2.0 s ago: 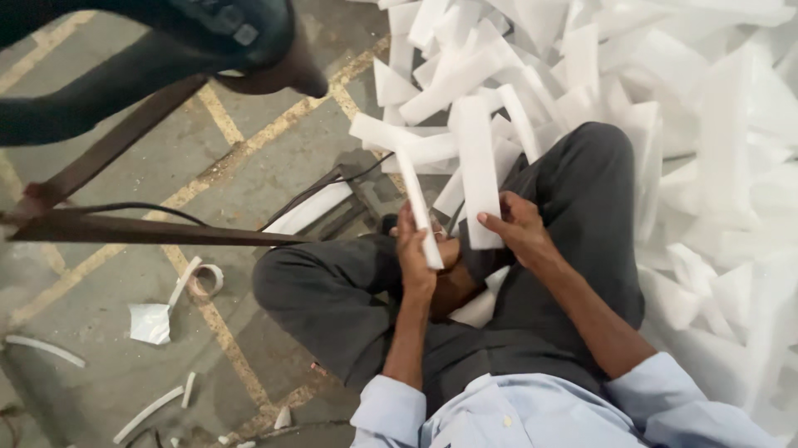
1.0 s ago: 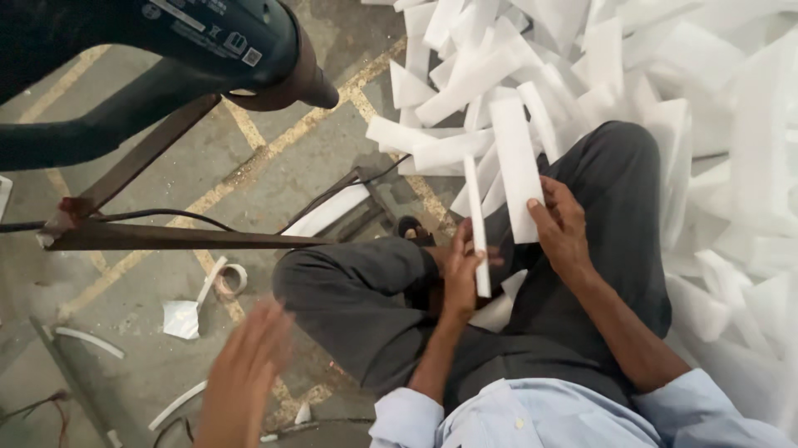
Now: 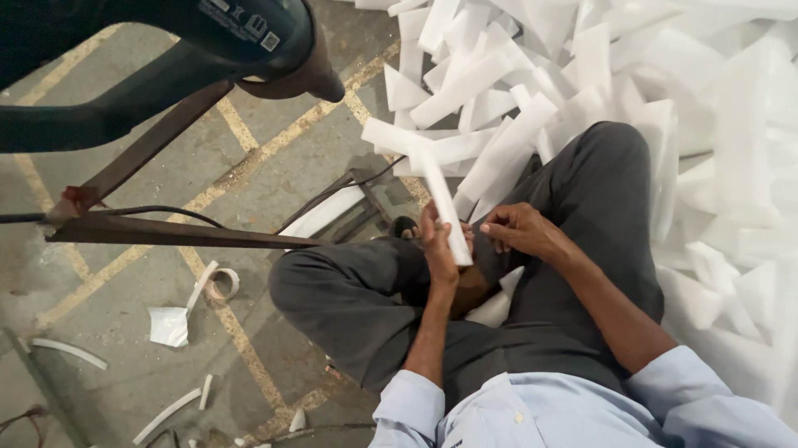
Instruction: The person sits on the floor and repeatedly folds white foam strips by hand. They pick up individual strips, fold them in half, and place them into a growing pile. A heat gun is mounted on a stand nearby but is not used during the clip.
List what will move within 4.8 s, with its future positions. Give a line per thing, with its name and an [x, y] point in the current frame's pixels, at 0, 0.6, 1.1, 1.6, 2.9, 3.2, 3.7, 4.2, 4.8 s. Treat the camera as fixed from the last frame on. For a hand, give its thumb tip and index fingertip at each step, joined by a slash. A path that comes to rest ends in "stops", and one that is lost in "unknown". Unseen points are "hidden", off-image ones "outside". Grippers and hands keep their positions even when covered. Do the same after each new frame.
narrow white foam strip: [444, 209] [478, 219] [485, 222] [489, 212] [419, 167] stops
white foam corner piece with triangular flaps: hidden hidden hidden [748, 142] [469, 216] [451, 209] [445, 203] [426, 201] [366, 111]
left hand: [446, 227]/[436, 200] [464, 247]/[461, 217] [467, 240]/[467, 222] [484, 234]/[469, 219] [436, 248]/[435, 225] [425, 236]/[417, 207] [445, 239]/[405, 197] [375, 228]/[390, 192] [280, 139]/[314, 84]
right hand: [484, 226]/[482, 233] outside outside [691, 195]/[771, 109] [475, 187]/[487, 181] [459, 202]/[469, 202] [451, 196]/[453, 186] [438, 186]/[438, 175] [374, 72]/[378, 67]

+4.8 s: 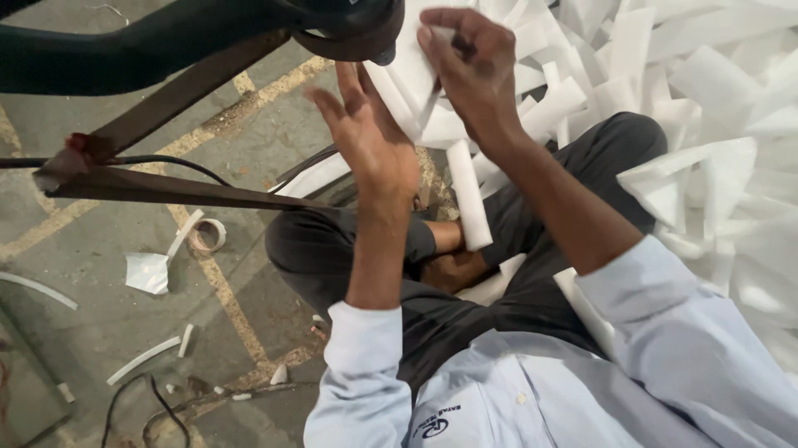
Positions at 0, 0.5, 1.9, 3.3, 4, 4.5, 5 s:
white foam corner piece with triangular flaps: [407, 77] [448, 87] [464, 222] [467, 198] [472, 186] [456, 177] [432, 100]
left hand: [306, 99]/[348, 36] [390, 131]/[407, 87] [401, 224]/[428, 202] [433, 190]/[429, 167] [473, 232]/[429, 176] [417, 214]/[412, 172] [345, 155]/[374, 93]
right hand: [425, 33]/[426, 26] [459, 62]/[461, 42] [487, 222]/[482, 186] [491, 214]/[484, 196] [486, 214]/[483, 197] [473, 209]/[464, 181] [453, 128]/[446, 92]

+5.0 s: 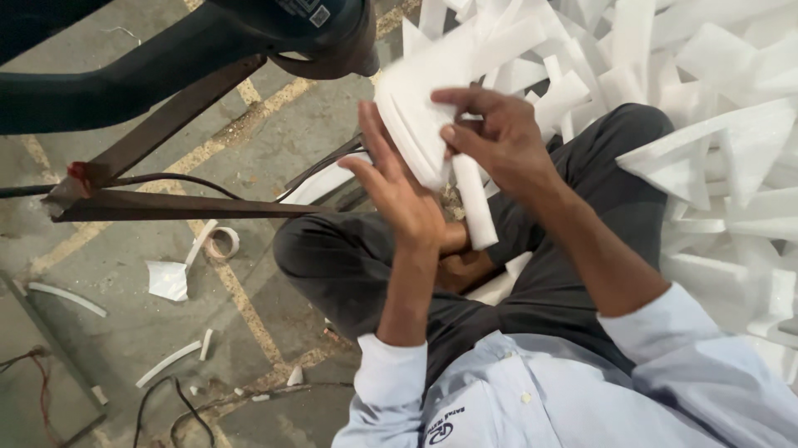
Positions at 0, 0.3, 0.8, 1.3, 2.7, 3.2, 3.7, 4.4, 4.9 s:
white foam corner piece with triangular flaps: [421, 106] [394, 69] [456, 139] [470, 176] [455, 173] [472, 235] hidden hidden hidden
white foam corner piece with triangular flaps: [708, 146] [708, 146] [708, 146] [708, 146] [708, 146] [708, 146] [708, 146] [634, 124] [501, 193]
left hand: [337, 164]/[366, 102] [300, 103]/[343, 41] [391, 183]/[411, 134] [451, 202]/[433, 166] [381, 162]/[393, 167] [399, 227]/[433, 222] [402, 214]/[422, 219] [427, 212]/[443, 216] [467, 235]/[447, 204]
right hand: [444, 133]/[436, 97] [407, 59]/[398, 30] [457, 165]/[454, 137] [474, 204]/[467, 173] [496, 188]/[495, 143] [520, 256]/[510, 209] outside [609, 180]/[620, 172] [505, 240]/[510, 244]

